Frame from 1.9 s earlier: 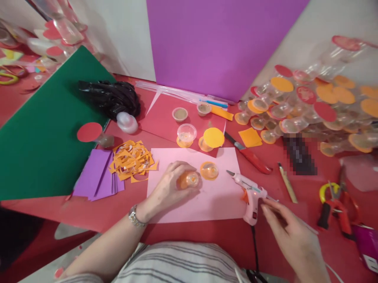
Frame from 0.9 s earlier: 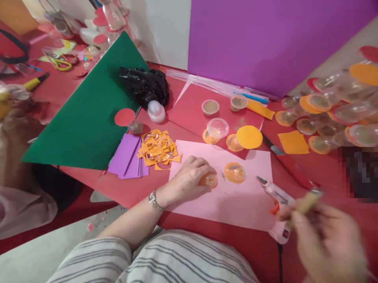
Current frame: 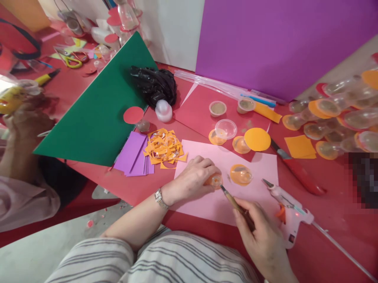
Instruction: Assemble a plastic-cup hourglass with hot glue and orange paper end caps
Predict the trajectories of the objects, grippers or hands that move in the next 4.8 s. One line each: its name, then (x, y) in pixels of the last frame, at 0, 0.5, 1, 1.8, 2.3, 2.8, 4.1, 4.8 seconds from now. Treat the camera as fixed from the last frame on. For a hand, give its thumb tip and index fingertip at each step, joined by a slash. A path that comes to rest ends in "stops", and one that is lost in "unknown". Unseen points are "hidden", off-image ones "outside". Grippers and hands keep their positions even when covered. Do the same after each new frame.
left hand: (215, 189)/(220, 177) (217, 189)/(220, 177) (219, 189)/(220, 179) (218, 188)/(220, 179) (218, 187)/(220, 178) (217, 187)/(220, 178) (216, 188)/(220, 178) (207, 185)/(222, 177)

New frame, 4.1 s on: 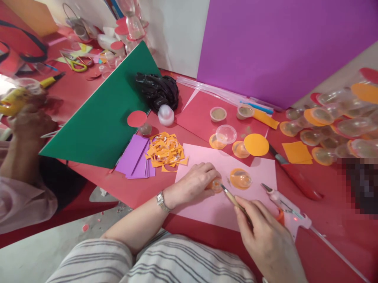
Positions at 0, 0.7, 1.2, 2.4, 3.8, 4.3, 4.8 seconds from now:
left hand: (217, 192)/(221, 182) (208, 189)/(223, 181) (216, 196)/(218, 180) (213, 195)/(219, 179) (213, 187)/(222, 181) (215, 197)/(216, 179) (215, 193)/(216, 180)

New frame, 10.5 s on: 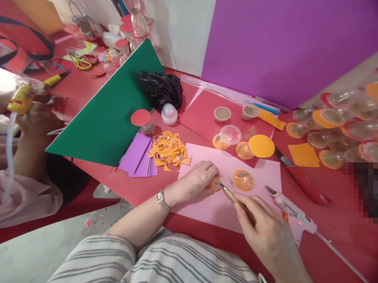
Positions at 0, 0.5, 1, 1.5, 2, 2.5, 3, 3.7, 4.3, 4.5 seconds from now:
left hand: (216, 189)/(219, 182) (216, 188)/(219, 182) (214, 192)/(219, 180) (216, 189)/(219, 181) (217, 188)/(221, 181) (218, 188)/(221, 181) (217, 187)/(221, 181) (206, 187)/(222, 181) (212, 187)/(222, 180) (214, 190)/(222, 181)

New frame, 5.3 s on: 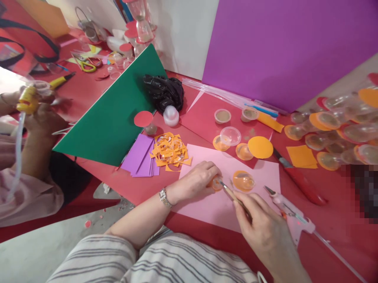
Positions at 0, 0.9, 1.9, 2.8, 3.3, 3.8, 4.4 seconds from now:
right hand: (238, 199)/(231, 193) (240, 205)/(234, 197) (240, 207)/(232, 196) (239, 200)/(229, 188) (242, 207)/(236, 196) (240, 202)/(234, 193) (238, 199)/(230, 188)

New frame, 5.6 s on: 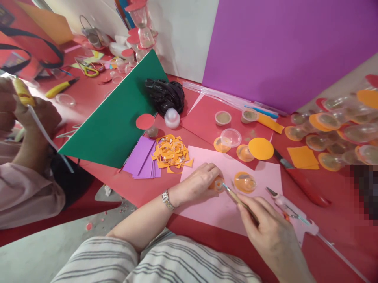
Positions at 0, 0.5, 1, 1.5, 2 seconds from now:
right hand: (244, 203)/(235, 196) (242, 202)/(231, 190) (248, 211)/(241, 200) (245, 206)/(237, 197) (241, 202)/(233, 192)

